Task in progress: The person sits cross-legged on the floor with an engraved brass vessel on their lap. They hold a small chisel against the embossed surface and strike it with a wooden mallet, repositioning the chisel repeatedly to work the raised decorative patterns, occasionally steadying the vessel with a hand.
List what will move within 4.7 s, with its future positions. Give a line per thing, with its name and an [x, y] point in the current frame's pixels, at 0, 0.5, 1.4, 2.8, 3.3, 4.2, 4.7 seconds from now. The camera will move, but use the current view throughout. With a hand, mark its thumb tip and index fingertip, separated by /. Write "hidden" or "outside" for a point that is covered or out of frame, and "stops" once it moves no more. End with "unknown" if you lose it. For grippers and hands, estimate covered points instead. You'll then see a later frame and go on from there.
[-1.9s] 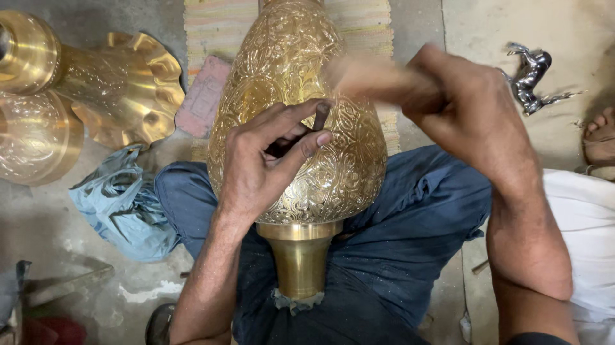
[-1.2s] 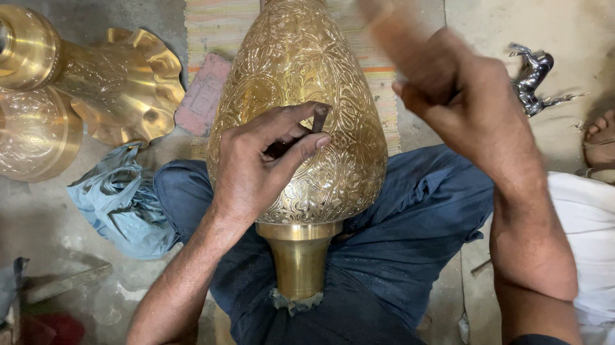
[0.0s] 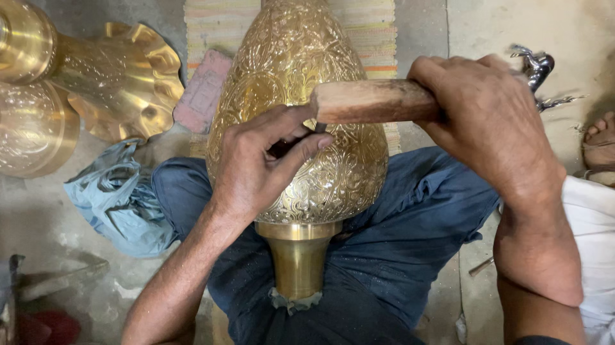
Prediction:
wooden mallet: [382, 102] [383, 97] [430, 55] [377, 78] [401, 57] [404, 86] [418, 69]
left hand: [326, 143]/[321, 112] [328, 142]/[325, 110] [327, 145]/[324, 111] [319, 148]/[309, 117] [321, 150]/[310, 120] [324, 150]/[317, 117] [325, 150]/[319, 115]
right hand: [413, 106]/[425, 76] [415, 106]/[426, 79] [417, 111]/[431, 86] [401, 89]/[416, 65] [397, 105]/[408, 72] [408, 108]/[425, 80] [412, 109]/[426, 90]

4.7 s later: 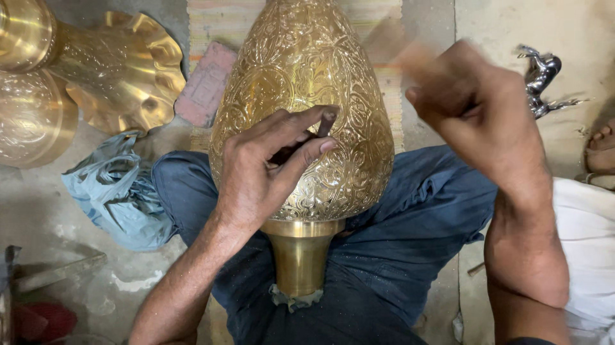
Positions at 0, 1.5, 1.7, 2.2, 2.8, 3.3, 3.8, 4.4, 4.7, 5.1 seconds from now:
wooden mallet: [425, 67] [391, 114] [448, 52] [425, 59] [395, 108] [415, 75] [426, 53] [422, 49] [382, 95] [419, 45]
right hand: [418, 108]/[432, 89] [420, 118]/[428, 92] [409, 96]/[429, 54] [422, 118]/[434, 89] [422, 115]/[430, 88] [422, 103]/[446, 79] [418, 111]/[431, 79] [410, 93]/[426, 58] [414, 106]/[421, 71] [410, 101]/[420, 74]

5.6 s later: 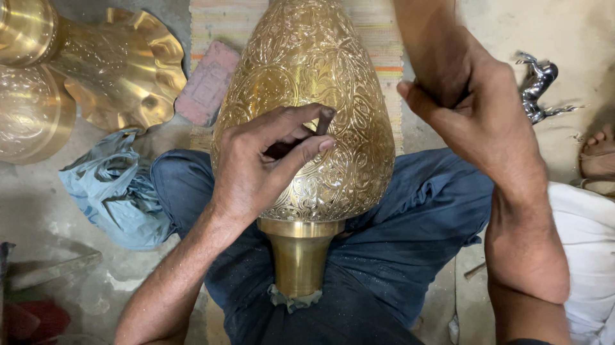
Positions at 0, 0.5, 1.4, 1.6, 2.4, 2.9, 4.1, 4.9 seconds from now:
wooden mallet: [434, 50] [427, 51] [402, 89] [387, 103] [422, 76] [384, 110] [384, 97] [409, 62]
right hand: [408, 102]/[428, 83] [410, 104]/[420, 84] [419, 99]/[438, 81] [411, 109]/[426, 89] [416, 122]/[424, 104] [412, 133]/[415, 109] [418, 103]/[428, 75] [416, 109]/[427, 84]

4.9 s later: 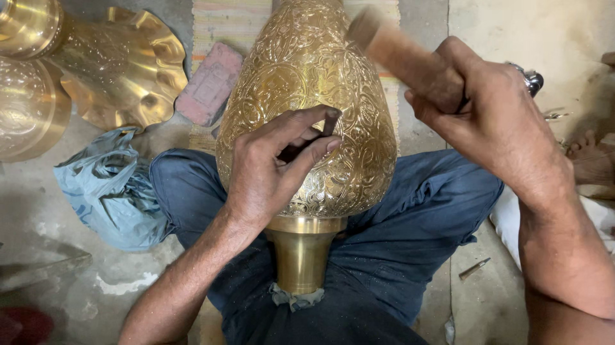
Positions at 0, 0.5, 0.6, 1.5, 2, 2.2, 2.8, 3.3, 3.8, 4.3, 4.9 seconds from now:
wooden mallet: [411, 65] [391, 95] [404, 76] [390, 96] [418, 59] [396, 91] [383, 105] [399, 94] [420, 66] [382, 115] [426, 69]
small metal chisel: [329, 125] [331, 127] [332, 128] [332, 129] [332, 130] [332, 129] [330, 136] [332, 133] [333, 134] [329, 142] [330, 133]
left hand: [334, 147]/[327, 115] [335, 149]/[324, 121] [335, 149]/[325, 119] [336, 150]/[329, 126] [334, 152]/[330, 125] [335, 152]/[328, 128] [333, 154]/[331, 123] [333, 154]/[329, 129] [334, 157]/[332, 126] [331, 156]/[325, 136] [330, 156]/[328, 126]
right hand: [418, 110]/[429, 86] [418, 111]/[432, 88] [414, 111]/[429, 86] [412, 111]/[428, 85] [414, 112]/[426, 98] [410, 115]/[429, 94] [406, 107]/[423, 90] [412, 116]/[430, 90] [409, 117]/[416, 101] [414, 122]/[427, 96] [412, 119]/[425, 108]

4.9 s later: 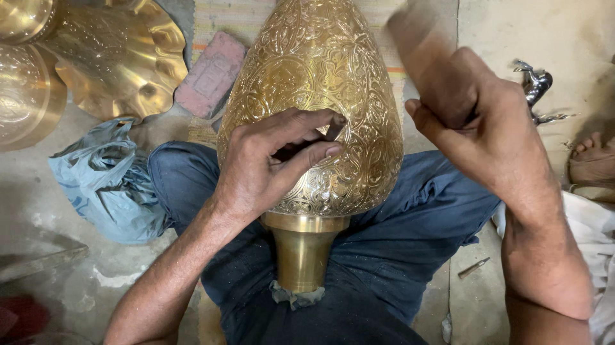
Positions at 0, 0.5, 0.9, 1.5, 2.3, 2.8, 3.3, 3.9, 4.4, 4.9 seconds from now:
wooden mallet: [434, 65] [405, 81] [398, 103] [390, 107] [396, 109] [463, 54] [433, 61] [394, 111] [397, 113] [478, 61]
right hand: [418, 117]/[431, 106] [418, 120]/[431, 101] [418, 117]/[427, 84] [424, 114]/[438, 98] [415, 117]/[424, 87] [418, 94]/[449, 91] [416, 120]/[426, 92] [412, 118]/[426, 90] [414, 118]/[430, 91] [426, 121]/[425, 102]

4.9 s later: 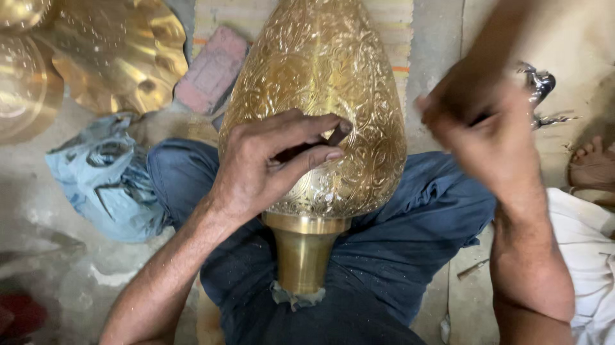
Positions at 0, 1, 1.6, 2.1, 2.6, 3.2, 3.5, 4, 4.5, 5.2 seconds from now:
wooden mallet: [485, 62] [424, 117] [397, 132] [391, 132] [401, 78] [408, 122] [480, 122] [465, 110] [493, 109] [440, 132]
small metal chisel: [338, 134] [338, 135] [330, 148] [312, 133] [315, 123] [347, 133] [344, 138] [341, 141] [339, 140] [336, 138]
left hand: [334, 158]/[335, 126] [330, 156]/[333, 123] [333, 162]/[340, 126] [310, 147]/[306, 118] [315, 145]/[318, 112] [332, 153]/[346, 124] [328, 161]/[346, 130] [326, 162]/[341, 132] [323, 158]/[337, 127] [319, 159]/[334, 130]
right hand: [431, 122]/[430, 103] [424, 124]/[443, 108] [431, 138]/[439, 108] [403, 144]/[426, 118] [368, 125]/[424, 95] [416, 144]/[436, 105] [423, 143]/[447, 130] [425, 160]/[443, 131] [425, 137]/[443, 128] [421, 145]/[441, 135]

